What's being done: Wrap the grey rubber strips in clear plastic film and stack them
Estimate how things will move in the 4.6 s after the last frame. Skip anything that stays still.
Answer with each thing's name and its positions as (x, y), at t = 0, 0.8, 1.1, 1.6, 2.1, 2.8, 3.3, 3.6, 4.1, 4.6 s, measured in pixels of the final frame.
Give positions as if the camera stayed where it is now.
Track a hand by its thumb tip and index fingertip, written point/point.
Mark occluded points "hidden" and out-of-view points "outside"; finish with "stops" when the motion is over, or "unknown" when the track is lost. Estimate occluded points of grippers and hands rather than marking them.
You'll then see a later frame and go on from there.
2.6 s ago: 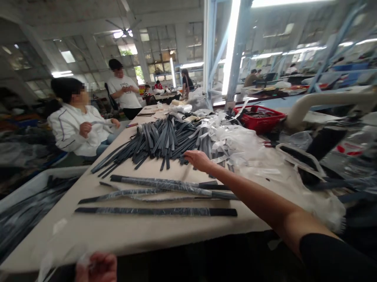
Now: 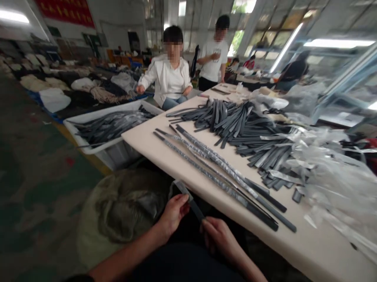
grey rubber strip: (197, 211) (194, 209) (195, 210) (205, 226) (204, 215) (202, 208) (202, 209) (187, 196) (188, 207) (158, 196)
clear plastic film sleeve: (180, 187) (171, 184) (177, 187) (179, 198) (176, 192) (178, 193) (181, 194) (180, 194) (184, 204) (156, 190)
left hand: (190, 196)/(187, 198) (185, 197)/(183, 200) (191, 203)/(190, 206) (192, 204)/(192, 210) (192, 201)/(191, 206) (206, 209)/(205, 214) (204, 207)/(200, 211) (202, 206)/(199, 210) (189, 200)/(192, 200) (156, 160)/(156, 158)
right hand: (198, 216)/(199, 231) (194, 209)/(199, 225) (194, 211)/(198, 227) (207, 227)/(211, 244) (210, 223)/(215, 237) (212, 220)/(216, 233) (223, 229)/(230, 243) (211, 226)/(209, 213) (207, 221)/(201, 225) unknown

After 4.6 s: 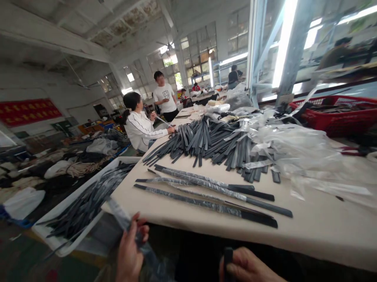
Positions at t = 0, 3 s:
grey rubber strip: (154, 265) (207, 191)
clear plastic film sleeve: (150, 259) (202, 189)

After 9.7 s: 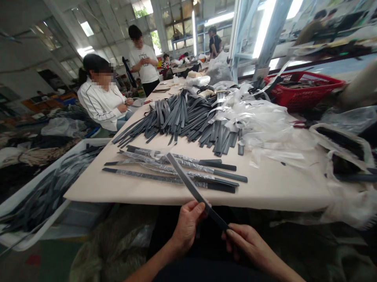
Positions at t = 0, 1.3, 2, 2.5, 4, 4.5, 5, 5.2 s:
grey rubber strip: (203, 204) (190, 199) (186, 204) (186, 201) (208, 200) (199, 249) (202, 245) (198, 248)
clear plastic film sleeve: (180, 171) (178, 168) (178, 182) (178, 183) (208, 200) (199, 249) (202, 245) (198, 248)
left hand: (205, 204)/(207, 204) (201, 212)/(204, 212) (212, 233)/(215, 232) (212, 232)/(214, 232) (146, 139)/(150, 135) (206, 200)/(212, 202) (215, 200)/(219, 209) (212, 209)/(214, 219)
right hand: (225, 229)/(223, 242) (227, 236)/(229, 250) (235, 243)/(238, 255) (231, 246)/(233, 256) unknown

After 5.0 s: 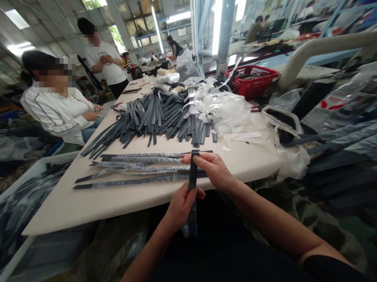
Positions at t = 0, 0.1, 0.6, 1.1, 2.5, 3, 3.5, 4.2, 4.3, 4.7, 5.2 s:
grey rubber strip: (191, 229) (188, 233) (167, 196) (161, 163) hidden hidden hidden hidden hidden hidden hidden
clear plastic film sleeve: (191, 229) (188, 233) (164, 196) (158, 162) hidden hidden hidden hidden hidden hidden hidden
grey rubber strip: hidden hidden hidden hidden hidden hidden (364, 198) (242, 160) (245, 162) (267, 164) (264, 203)
clear plastic film sleeve: hidden hidden hidden hidden hidden hidden (226, 141) (230, 169) (231, 171) (246, 163) (241, 162)
left hand: (197, 186)/(203, 193) (196, 195)/(200, 203) (90, 177)/(98, 175) (102, 153)/(96, 152) (187, 180)/(189, 178) (208, 154)/(208, 156) (227, 147)/(224, 148) (228, 177)/(222, 169) (230, 175)/(225, 167) (252, 174)/(246, 178) (247, 171)/(246, 174)
right hand: (191, 158)/(183, 163) (191, 160)/(184, 166) (224, 148)/(225, 146) (223, 153)/(219, 152) (195, 169)/(186, 164) unknown

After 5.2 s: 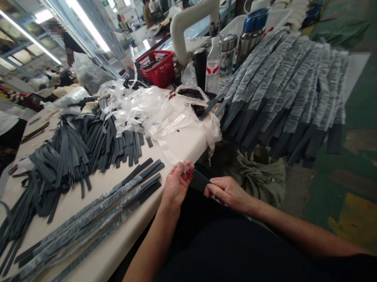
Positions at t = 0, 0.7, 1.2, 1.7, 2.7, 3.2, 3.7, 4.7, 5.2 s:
grey rubber strip: (203, 182) (202, 188) (201, 185) (206, 182) (215, 195) (213, 191) (212, 190) (206, 183) (207, 177)
clear plastic film sleeve: (174, 157) (174, 156) (176, 157) (175, 155) (182, 167) (188, 169) (191, 170) (194, 171) (198, 171)
left hand: (181, 161)/(183, 164) (182, 164)/(183, 169) (186, 166)/(189, 170) (190, 170)/(192, 170) (212, 190)/(215, 190) (224, 198)/(226, 196) (228, 203)/(230, 200) (233, 203)/(236, 205) (216, 182)/(210, 167)
right hand: (206, 186)/(209, 200) (204, 191)/(207, 209) (203, 188)/(207, 206) (204, 186)/(207, 200) (234, 209)/(238, 217) (244, 213)/(245, 220) unknown

